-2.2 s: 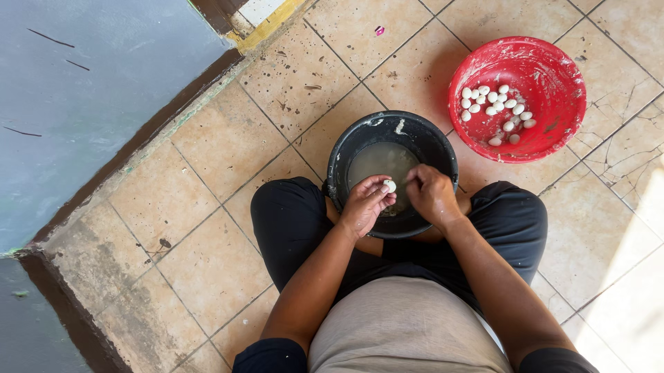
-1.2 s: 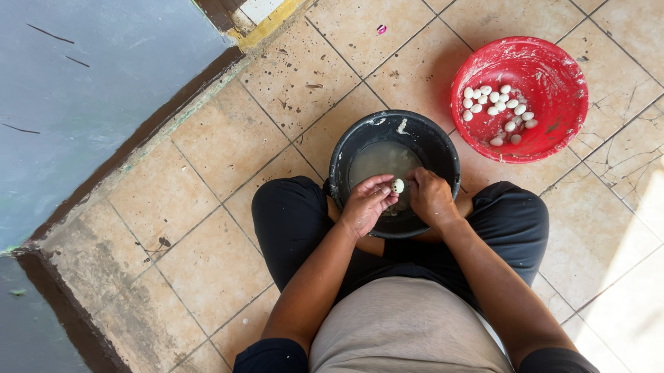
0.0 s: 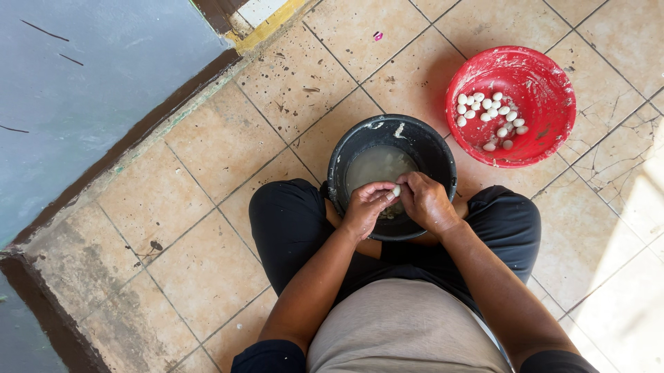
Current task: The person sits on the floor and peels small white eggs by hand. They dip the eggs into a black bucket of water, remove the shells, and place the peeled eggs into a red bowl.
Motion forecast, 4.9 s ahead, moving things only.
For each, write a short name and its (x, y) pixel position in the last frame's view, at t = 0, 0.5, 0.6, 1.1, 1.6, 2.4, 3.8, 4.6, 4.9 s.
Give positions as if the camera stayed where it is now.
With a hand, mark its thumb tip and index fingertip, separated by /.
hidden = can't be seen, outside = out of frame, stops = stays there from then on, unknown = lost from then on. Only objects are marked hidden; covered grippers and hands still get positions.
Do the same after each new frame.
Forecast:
small white egg: (396, 191) (395, 190) (395, 190) (395, 193) (395, 194) (398, 194) (491, 149) hidden hidden
left hand: (395, 189)/(399, 181) (385, 187)/(395, 180) (389, 190)/(393, 180) (394, 194)/(390, 184) (394, 192)/(397, 185) (400, 196)/(402, 187) (366, 163)/(370, 153) (378, 169)/(380, 158) (393, 190)/(394, 181)
right hand: (403, 186)/(401, 181) (405, 186)/(403, 182) (405, 189)/(402, 185) (408, 190)/(407, 182) (402, 193)/(400, 183) (404, 190)/(406, 182) (511, 141)/(508, 138) (398, 212)/(397, 202) (392, 203)/(391, 192)

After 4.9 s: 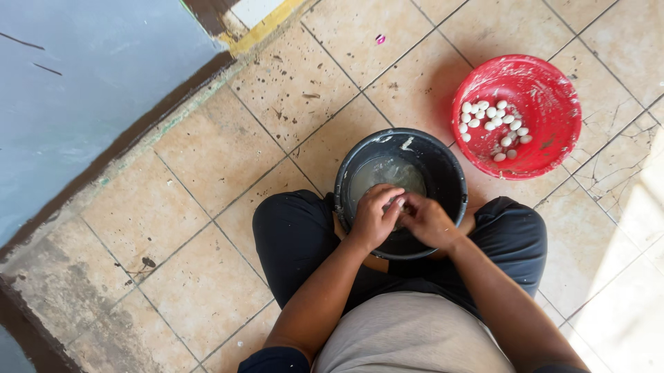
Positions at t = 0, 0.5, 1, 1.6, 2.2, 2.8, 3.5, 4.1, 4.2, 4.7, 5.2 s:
left hand: (401, 200)/(402, 191) (389, 202)/(386, 194) (393, 215)/(389, 204) (397, 222)/(392, 210) (397, 213)/(393, 200) (402, 208)/(401, 194) (402, 203)/(403, 193) (396, 199)/(403, 188) (400, 201)/(404, 188) (402, 203)/(404, 190) (394, 198)/(403, 189)
right hand: (399, 212)/(397, 201) (377, 237)/(376, 234) (397, 218)/(400, 204) (381, 243)/(380, 241) (376, 235)/(372, 231) (402, 202)/(397, 199) (407, 199)/(409, 197) (408, 203)/(407, 197) (409, 202)/(407, 196) (407, 201)/(409, 195) (423, 191)/(422, 188)

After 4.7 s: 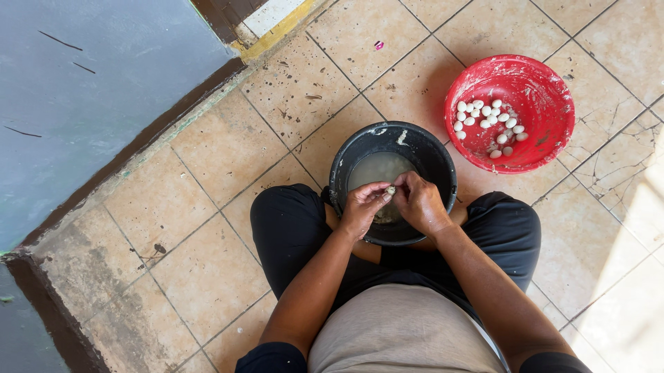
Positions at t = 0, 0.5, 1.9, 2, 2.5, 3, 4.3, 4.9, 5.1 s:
left hand: (393, 191)/(395, 179) (385, 186)/(394, 178) (389, 190)/(395, 182) (389, 191)/(394, 181) (392, 195)/(391, 185) (385, 189)/(385, 177) (379, 186)/(388, 181) (384, 188)/(392, 183) (388, 191)/(394, 181)
right hand: (397, 190)/(399, 183) (413, 179)/(412, 176) (422, 178)/(417, 174) (411, 186)/(407, 179) (397, 188)/(396, 186) (411, 186)/(403, 180) (398, 186)/(392, 181) (398, 186)/(396, 184) (402, 186)/(399, 182)

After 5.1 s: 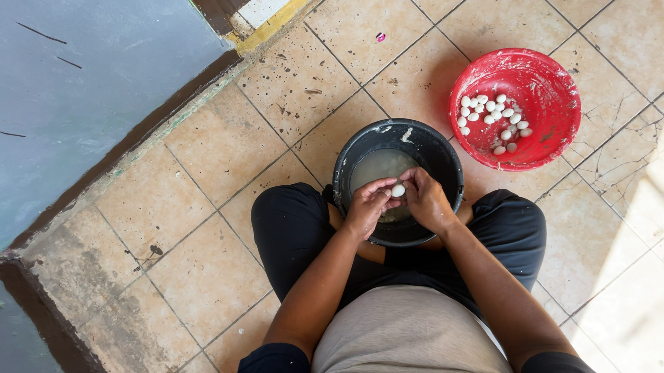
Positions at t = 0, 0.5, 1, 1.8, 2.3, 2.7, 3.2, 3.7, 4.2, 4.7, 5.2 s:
small white egg: (397, 191) (394, 196) (387, 182) (395, 198) (405, 203) (417, 205) (423, 206) (416, 201) (416, 205) (408, 209) (400, 198)
left hand: (391, 189)/(398, 178) (399, 200)/(394, 191) (389, 185)/(393, 169) (401, 200)/(399, 188) (401, 203)/(401, 191) (403, 207)/(403, 196) (403, 208)/(403, 198) (396, 199)/(397, 188) (404, 206)/(405, 195) (391, 198)/(396, 193) (389, 190)/(389, 187)
right hand: (405, 184)/(402, 180) (404, 188)/(404, 185) (417, 181)/(417, 173) (404, 194)/(402, 188) (405, 202)/(402, 196) (409, 201)/(407, 198) (407, 204)/(404, 202) (409, 200)/(406, 195) (403, 205)/(405, 201) (404, 210)/(405, 206) (398, 207)/(400, 196)

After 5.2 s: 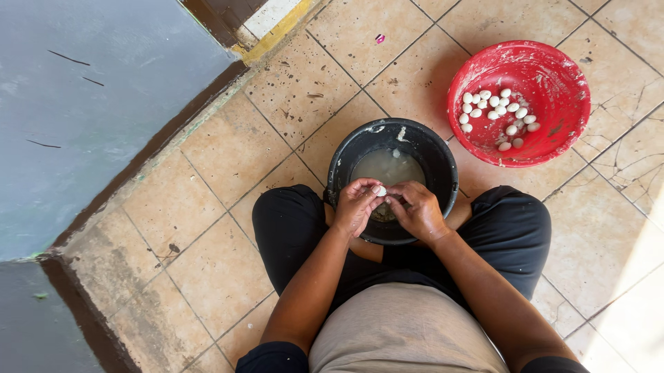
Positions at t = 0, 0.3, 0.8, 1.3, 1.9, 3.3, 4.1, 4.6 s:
small white egg: (380, 191) (379, 191) (385, 191) (403, 193) hidden (512, 126) stops
left hand: (380, 184)/(380, 180) (380, 185)/(377, 182) (379, 192)/(377, 177) (398, 204)/(391, 176) (353, 170)/(353, 158) (368, 178)/(369, 165) (374, 183)/(374, 173) (394, 191)/(396, 181)
right hand: (388, 200)/(389, 190) (382, 200)/(383, 189) (405, 177)/(407, 176) (402, 186)/(395, 184) (443, 158)/(444, 154) (394, 202)/(398, 201) (383, 215)/(378, 205) (399, 192)/(396, 187)

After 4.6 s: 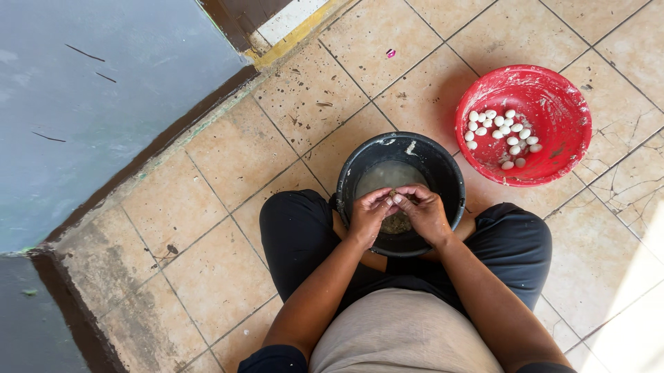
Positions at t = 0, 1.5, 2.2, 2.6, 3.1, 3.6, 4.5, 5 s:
right hand: (398, 198)/(395, 193) (403, 194)/(399, 190) (396, 199)/(395, 193) (405, 194)/(402, 190) (405, 198)/(404, 192) (404, 198)/(404, 192) (407, 191)/(405, 187) (422, 186)/(417, 180)

